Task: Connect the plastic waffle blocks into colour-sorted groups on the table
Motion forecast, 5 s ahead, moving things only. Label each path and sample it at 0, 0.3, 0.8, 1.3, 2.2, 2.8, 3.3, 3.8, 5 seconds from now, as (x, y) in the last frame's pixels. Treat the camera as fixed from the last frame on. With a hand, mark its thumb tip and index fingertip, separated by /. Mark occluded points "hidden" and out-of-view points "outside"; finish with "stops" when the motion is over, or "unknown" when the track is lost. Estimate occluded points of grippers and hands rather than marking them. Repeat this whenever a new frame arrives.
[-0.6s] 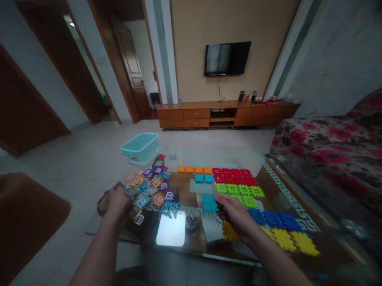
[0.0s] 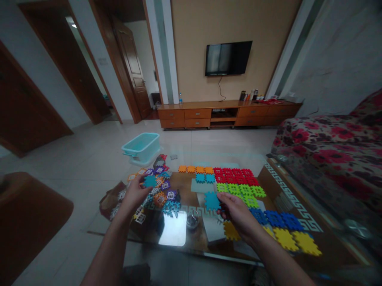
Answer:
teal waffle block: (212, 201) (213, 196) (212, 198) (209, 199) (204, 201) (206, 206) (206, 206) (206, 208) (205, 204)
teal waffle block: hidden (184, 189) (199, 197) (204, 199) (201, 201) (204, 205) (204, 206) (205, 207) (203, 203)
right hand: (216, 193)/(217, 201) (218, 190)/(217, 197) (215, 194)/(212, 195) (213, 196)/(211, 194) (212, 207)/(207, 192) (209, 215)/(204, 197) (208, 216)/(204, 197) (207, 219)/(205, 200) (213, 216)/(209, 198)

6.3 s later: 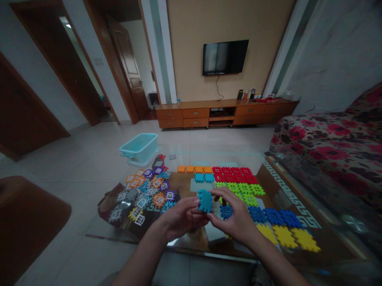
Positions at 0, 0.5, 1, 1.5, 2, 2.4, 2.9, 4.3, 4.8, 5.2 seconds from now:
teal waffle block: (205, 201) (205, 201) (210, 193) (208, 195) (208, 195) (208, 196) (207, 199) (209, 200) stops
teal waffle block: (203, 200) (203, 200) (209, 194) (208, 196) (207, 196) (207, 197) (207, 199) stops
left hand: (199, 201)/(206, 203) (199, 201)/(206, 201) (202, 206)/(203, 202) (199, 203)/(201, 201) (199, 203)/(201, 200) (199, 203)/(201, 201) (198, 206)/(203, 199) (211, 214)/(205, 206) stops
right hand: (213, 212)/(209, 194) (213, 212)/(210, 194) (216, 203)/(218, 189) (213, 204)/(215, 191) (213, 204)/(215, 191) (212, 205)/(215, 192) (213, 208)/(214, 194) stops

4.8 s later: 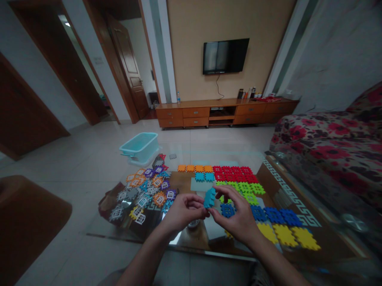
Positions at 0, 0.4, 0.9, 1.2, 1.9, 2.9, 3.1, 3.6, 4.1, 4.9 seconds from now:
teal waffle block: (210, 199) (210, 200) (210, 199) (207, 195) (189, 176) stops
teal waffle block: (208, 198) (209, 199) (209, 198) (206, 194) (189, 176) stops
left hand: (212, 215)/(207, 206) (212, 216)/(206, 206) (211, 214)/(206, 206) (205, 207)/(202, 201) (185, 182)/(186, 180) stops
right hand: (213, 206)/(214, 189) (214, 208)/(214, 190) (214, 206)/(214, 190) (212, 204)/(213, 186) (212, 203)/(212, 187) (214, 202)/(210, 189) (214, 202)/(210, 189) (214, 203)/(210, 191) (214, 203)/(209, 193) (213, 204)/(208, 195)

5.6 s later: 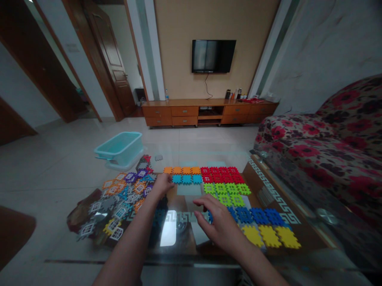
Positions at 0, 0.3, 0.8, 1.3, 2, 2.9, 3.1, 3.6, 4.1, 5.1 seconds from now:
left hand: (172, 185)/(171, 186) (172, 185)/(171, 185) (172, 184)/(171, 186) (172, 185)/(170, 186) (169, 187)/(171, 183) (153, 220)/(160, 205) (157, 226)/(163, 206) (167, 234)/(168, 219) (167, 232)/(168, 222) (146, 209)/(147, 201)
right hand: (199, 213)/(193, 204) (198, 214)/(193, 205) (198, 215)/(193, 206) (197, 215)/(192, 207) (197, 216)/(192, 210) (196, 227)/(198, 230) (198, 228)/(196, 232) (200, 231)/(198, 235) (199, 233)/(197, 234) (201, 230)/(200, 233)

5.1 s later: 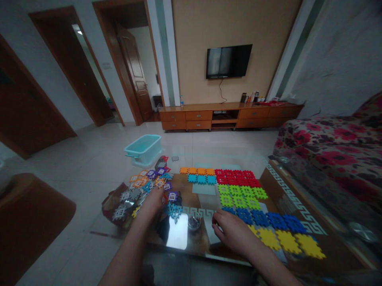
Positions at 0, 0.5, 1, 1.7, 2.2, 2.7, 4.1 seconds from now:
orange waffle block with white window: (162, 199) (164, 196) (192, 189) (208, 202) (208, 204) (211, 209) (210, 210)
orange waffle block with white window: hidden hidden (161, 198) (161, 198) (161, 198) hidden (188, 191)
left hand: (165, 202)/(166, 195) (165, 200)/(167, 192) (194, 191)/(192, 181) (207, 200)/(204, 198) (207, 202)/(205, 201) (171, 198)/(173, 192) (193, 194)/(191, 187)
right hand: (216, 224)/(215, 228) (216, 224)/(215, 228) (216, 218)/(214, 219) (212, 201)/(211, 205) (213, 212)/(211, 196) (216, 216)/(213, 202) (214, 217)/(211, 204)

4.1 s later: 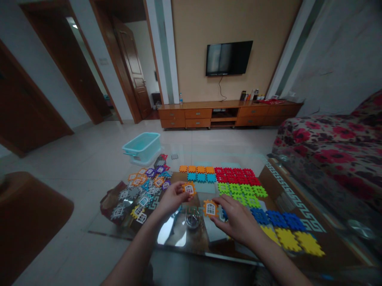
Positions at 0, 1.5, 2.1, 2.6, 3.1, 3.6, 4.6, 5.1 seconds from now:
orange waffle block with white window: (211, 209) (211, 201) (211, 204) (211, 207) (212, 208) (212, 207) stops
orange waffle block with white window: (189, 190) (207, 199) (208, 202) (208, 205) (209, 207) (209, 206) (207, 203) (207, 203)
left hand: (193, 193)/(191, 186) (204, 202)/(205, 192) (207, 208)/(208, 197) (208, 211)/(208, 199) (209, 214)/(209, 201) (209, 213)/(209, 200) (207, 205)/(208, 197) (207, 206)/(210, 198)
right hand: (215, 216)/(212, 203) (215, 209)/(212, 192) (215, 212)/(210, 194) (215, 215)/(209, 197) (216, 216)/(209, 198) (216, 216)/(209, 198) (215, 216)/(212, 195) (217, 216)/(214, 198)

